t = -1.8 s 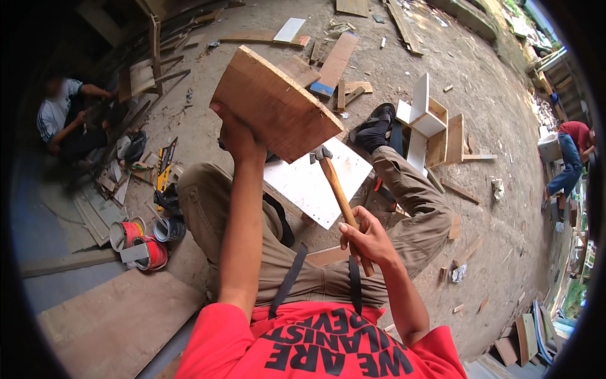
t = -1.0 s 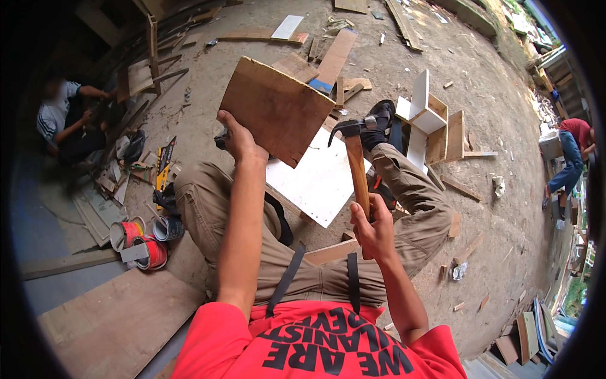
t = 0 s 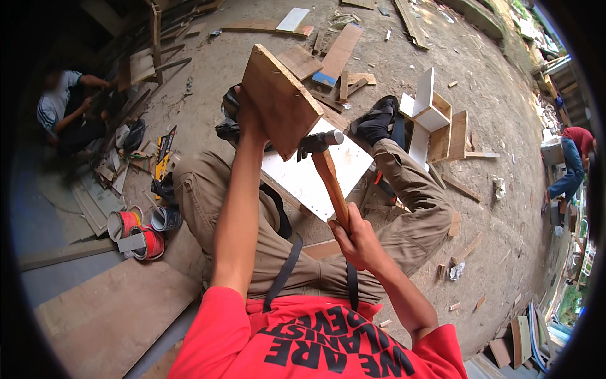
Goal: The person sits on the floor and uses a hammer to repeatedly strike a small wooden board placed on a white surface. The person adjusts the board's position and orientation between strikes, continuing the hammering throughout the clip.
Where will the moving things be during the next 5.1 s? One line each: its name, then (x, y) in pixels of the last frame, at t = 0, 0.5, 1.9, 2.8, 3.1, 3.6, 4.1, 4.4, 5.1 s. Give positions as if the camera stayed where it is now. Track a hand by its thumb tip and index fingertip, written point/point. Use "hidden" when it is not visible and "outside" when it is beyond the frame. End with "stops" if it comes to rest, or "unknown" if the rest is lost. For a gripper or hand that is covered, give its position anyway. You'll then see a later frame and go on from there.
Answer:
small brown wooden board: (281, 100) (283, 73) (301, 75) (254, 116) (256, 122) (287, 93) (313, 107) (319, 127) (327, 144)
claw hammer with wooden handle: (333, 189) (326, 182) (362, 171) (350, 197) (357, 202) (362, 184) (392, 179) (383, 184) (378, 185)
left hand: (238, 86)/(267, 78) (247, 51)/(277, 49) (263, 59)/(293, 52) (258, 60)/(264, 71) (264, 59)/(271, 77) (257, 74)/(279, 65) (262, 83)/(274, 99) (279, 91)/(290, 108) (328, 125)/(314, 100)
right hand: (333, 226)/(341, 215) (323, 218)/(331, 214) (373, 192)/(363, 218) (366, 210)/(367, 243) (371, 219)/(374, 250) (373, 194)/(350, 219) (380, 191)/(383, 194) (372, 200)/(379, 198) (368, 205)/(379, 197)

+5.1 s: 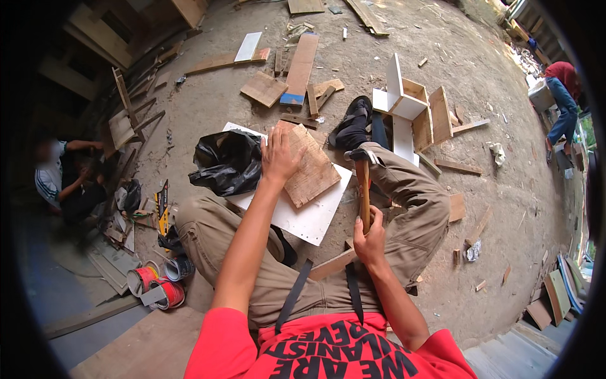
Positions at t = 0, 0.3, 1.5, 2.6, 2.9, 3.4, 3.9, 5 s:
small brown wooden board: (306, 167) (313, 160) (319, 159) (319, 161) (321, 160) (319, 160) (321, 161) (323, 172)
claw hammer with wooden handle: (364, 196) (354, 190) (359, 150) (365, 164) (380, 113) (425, 118) (365, 150) (365, 168)
left hand: (301, 149)/(281, 128) (308, 143)/(287, 127) (302, 142)/(289, 128) (304, 146)/(291, 133) (304, 144)/(291, 130) (304, 145)/(290, 132) (305, 146)/(292, 132) (303, 153)/(287, 150)
right hand: (357, 219)/(368, 208) (352, 216)/(360, 201) (357, 176)/(365, 155) (367, 188)/(373, 170) (365, 155)/(375, 132) (395, 160)/(410, 140) (363, 179)/(370, 160) (347, 187)/(360, 185)

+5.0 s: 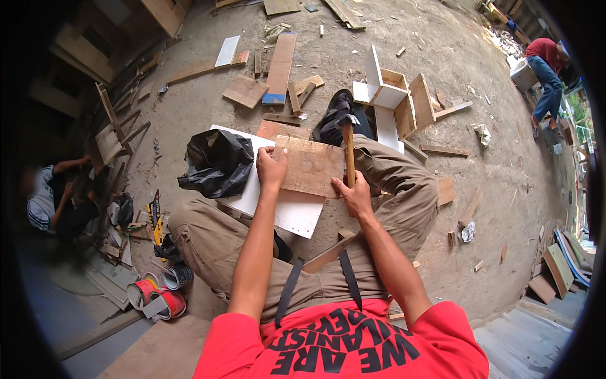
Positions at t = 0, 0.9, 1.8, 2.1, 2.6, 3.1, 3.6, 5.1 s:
claw hammer with wooden handle: (349, 159) (377, 181) (371, 183) (372, 178) (357, 166) (343, 159) (337, 164) (334, 154)
left hand: (287, 150)/(272, 148) (280, 173)/(268, 164) (276, 185)/(263, 169) (268, 150)/(261, 154) (279, 145)/(269, 134) (283, 152)/(272, 139) (282, 152)/(270, 139) (287, 149)/(273, 137)
right hand: (334, 179)/(346, 176) (347, 185)/(353, 174) (347, 184)/(348, 175) (349, 180)/(355, 168) (355, 178)/(359, 177) (349, 171)/(349, 156) (346, 174)/(347, 162) (338, 171)/(342, 163)

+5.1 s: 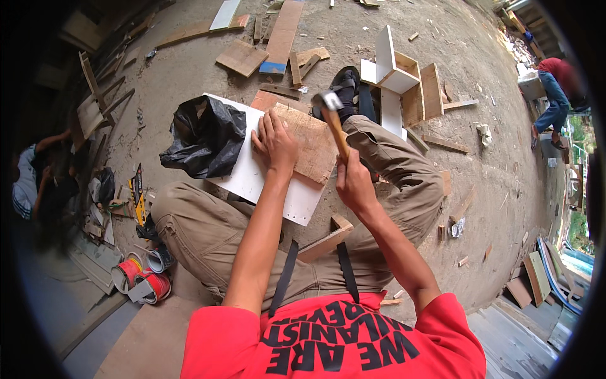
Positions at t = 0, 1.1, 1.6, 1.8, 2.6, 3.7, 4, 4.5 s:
small brown wooden board: (303, 143) (304, 143) (303, 142) (303, 144) (297, 143) (250, 176) (251, 180) (241, 182)
claw hammer with wooden handle: (340, 139) (342, 136) (350, 144) (358, 149) (364, 153) (299, 188) (301, 193) (298, 209)
left hand: (284, 126)/(270, 112) (285, 125)/(269, 111) (290, 124)/(266, 109) (294, 126)/(263, 110) (240, 110)/(254, 113) (218, 108)/(240, 125) (228, 110)/(246, 132) (233, 111)/(244, 135)
right hand: (342, 159)/(347, 149) (340, 159)/(346, 146) (348, 160)/(352, 157) (349, 153)/(354, 154) (336, 171)/(349, 163) (308, 219)/(310, 189) (311, 225)/(314, 193) (314, 234)/(306, 209)

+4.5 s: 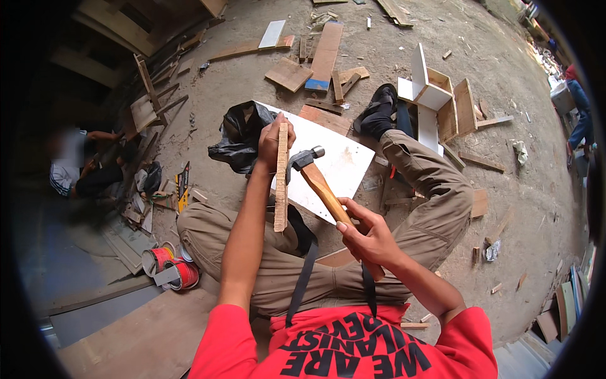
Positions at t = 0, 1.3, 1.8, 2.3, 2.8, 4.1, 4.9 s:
small brown wooden board: (281, 176) (322, 138) (319, 140) (320, 150) (324, 191) (321, 195) (310, 138)
claw hammer with wooden handle: (329, 202) (350, 193) (357, 189) (364, 191) (382, 218) (367, 231) (368, 176)
left hand: (279, 113)/(288, 135) (312, 161)/(309, 143) (309, 170)/(306, 150) (317, 182)/(311, 155) (314, 231)/(314, 187) (314, 132)/(336, 165) (303, 87)/(301, 106)
right hand: (342, 226)/(337, 204) (349, 202)/(351, 186) (356, 203)/(359, 186) (366, 201)/(359, 190) (393, 224)/(385, 246) (376, 248)/(378, 259) (372, 189)/(389, 185)

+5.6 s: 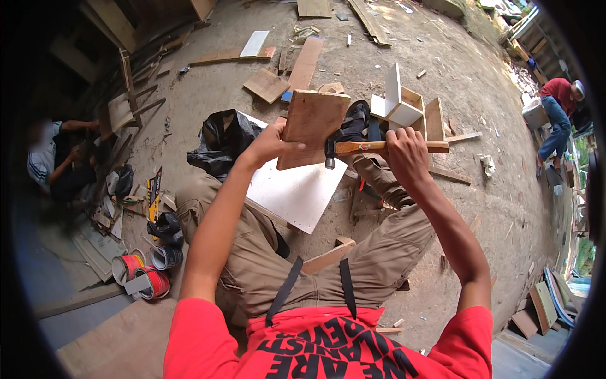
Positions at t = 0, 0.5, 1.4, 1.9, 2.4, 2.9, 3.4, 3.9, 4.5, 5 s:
small brown wooden board: (312, 128) (315, 125) (302, 155) (302, 156) (305, 159) (305, 161) (310, 158) (314, 158) (306, 166) (300, 172)
claw hammer with wooden handle: (379, 148) (368, 142) (339, 141) (324, 125) (321, 128) (318, 124) (323, 126) (331, 132) (320, 121) (316, 122)
left hand: (306, 144)/(306, 128) (313, 145)/(313, 139) (294, 148)/(288, 151) (300, 117)/(278, 107) (306, 123)/(289, 121) (307, 125)/(292, 125) (314, 117)/(299, 121) (321, 115)/(305, 118) (302, 129)/(287, 119) (315, 121)/(302, 119)
right hand: (385, 145)/(395, 142) (380, 153)/(386, 147) (387, 83)/(347, 110) (318, 53)/(312, 71) (303, 48)/(301, 66) (308, 56)/(306, 74) (337, 66)/(335, 82) (358, 82)/(354, 98) (297, 63)/(295, 78) (280, 47)/(281, 78)

